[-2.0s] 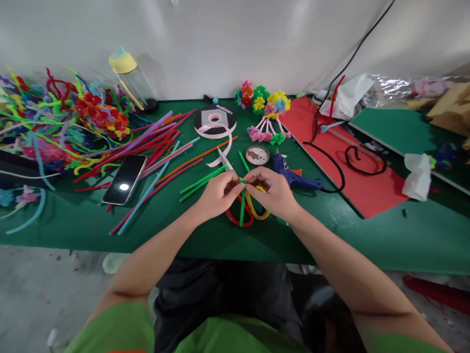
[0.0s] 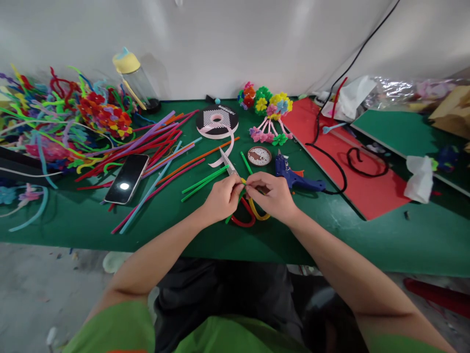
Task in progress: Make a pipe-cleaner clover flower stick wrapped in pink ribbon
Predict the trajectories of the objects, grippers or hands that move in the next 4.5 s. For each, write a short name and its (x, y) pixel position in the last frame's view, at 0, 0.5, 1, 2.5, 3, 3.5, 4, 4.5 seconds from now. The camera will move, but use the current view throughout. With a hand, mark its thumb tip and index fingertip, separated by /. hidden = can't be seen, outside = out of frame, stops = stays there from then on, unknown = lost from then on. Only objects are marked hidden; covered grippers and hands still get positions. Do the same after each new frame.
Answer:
green pipe cleaner: (238, 199) (237, 199) (238, 195) (245, 182) stops
right hand: (248, 188)/(246, 187) (244, 188)/(246, 184) (244, 188)/(245, 187) (248, 182)/(249, 182) (249, 182)/(247, 185) (251, 178)/(248, 177) (248, 183)/(248, 187) (247, 183)/(247, 185)

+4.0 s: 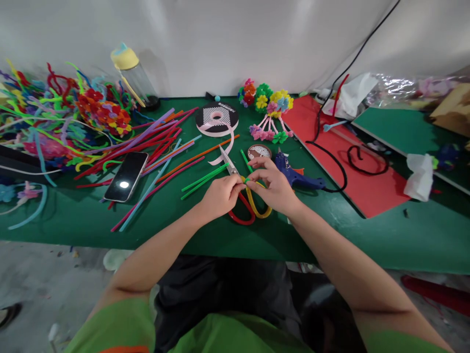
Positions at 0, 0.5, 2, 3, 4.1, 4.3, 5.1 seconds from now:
green pipe cleaner: (245, 180) (245, 180) (246, 183) (243, 179) (248, 170) (245, 165) (242, 163)
green pipe cleaner: (203, 177) (203, 177) (203, 177) (203, 177) (221, 157) (229, 160) (229, 180)
left hand: (242, 185)/(241, 190) (241, 183)/(241, 186) (244, 182)/(241, 187) (237, 176)/(235, 175) (219, 170)/(225, 162) (222, 170)/(231, 166) (234, 174)/(236, 172)
right hand: (247, 181)/(248, 184) (247, 181)/(247, 183) (246, 185)/(248, 187) (248, 180)/(250, 182) (248, 179)/(245, 180) (247, 182)/(240, 179) (247, 182)/(234, 173)

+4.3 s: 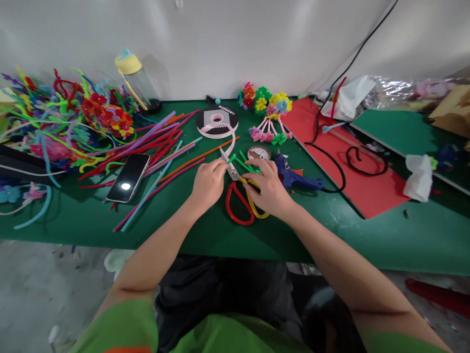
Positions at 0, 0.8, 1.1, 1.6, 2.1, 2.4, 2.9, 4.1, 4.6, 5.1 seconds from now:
green pipe cleaner: (229, 161) (228, 181) (226, 190) (230, 196) (232, 192) (241, 185) (246, 181) (247, 179) (245, 180) (241, 186)
left hand: (222, 171)/(230, 167) (234, 175)/(235, 172) (237, 179)/(239, 179) (242, 187)/(245, 189) (241, 186)/(243, 185) (242, 185)/(241, 183) (240, 183)/(241, 181) (240, 184)/(242, 180) (243, 187)/(243, 183) (243, 183)/(243, 184)
right hand: (247, 182)/(239, 180) (246, 183)/(234, 174) (249, 180)/(238, 175) (251, 179)/(246, 178) (253, 177)/(245, 178) (252, 181)/(247, 180) (249, 181)/(251, 181) (247, 181)/(252, 181) (247, 183)/(257, 183) (247, 181)/(253, 180)

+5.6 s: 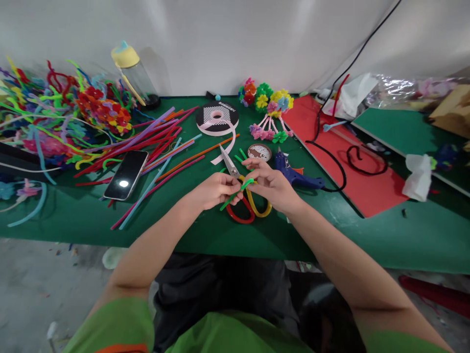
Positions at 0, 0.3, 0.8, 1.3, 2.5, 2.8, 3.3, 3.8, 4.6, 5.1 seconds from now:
green pipe cleaner: (239, 190) (246, 176) (247, 178) (252, 183) (249, 183) (246, 185) (253, 175) (247, 180) stops
left hand: (242, 189)/(240, 192) (236, 178)/(236, 182) (235, 178)/(238, 182) (240, 182)/(238, 187) (241, 185)/(243, 188) (242, 186)/(241, 189) (245, 183)/(239, 189) (243, 183)/(239, 187) (243, 184)/(242, 185) (242, 184)/(239, 187)
right hand: (246, 185)/(245, 185) (246, 179)/(244, 175) (247, 179)/(246, 178) (250, 184)/(244, 186) stops

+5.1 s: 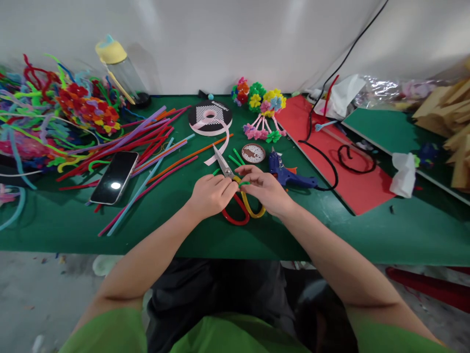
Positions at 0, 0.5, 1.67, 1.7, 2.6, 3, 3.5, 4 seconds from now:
green pipe cleaner: (241, 182) (246, 184) (231, 204) (231, 204) (231, 199) (234, 191) stops

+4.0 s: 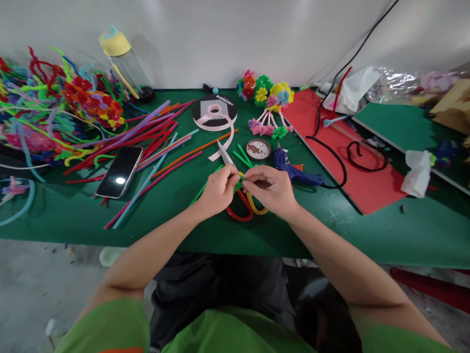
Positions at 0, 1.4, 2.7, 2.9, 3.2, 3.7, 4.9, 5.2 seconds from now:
green pipe cleaner: (238, 185) (238, 186) (235, 189) (244, 173) (244, 173) (248, 176) stops
right hand: (243, 184)/(243, 178) (245, 183)/(245, 181) (245, 182)/(245, 182) (248, 175)/(250, 173) (247, 175)/(248, 176) (256, 165)/(253, 173) (247, 176)/(246, 179) (246, 178)/(249, 182)

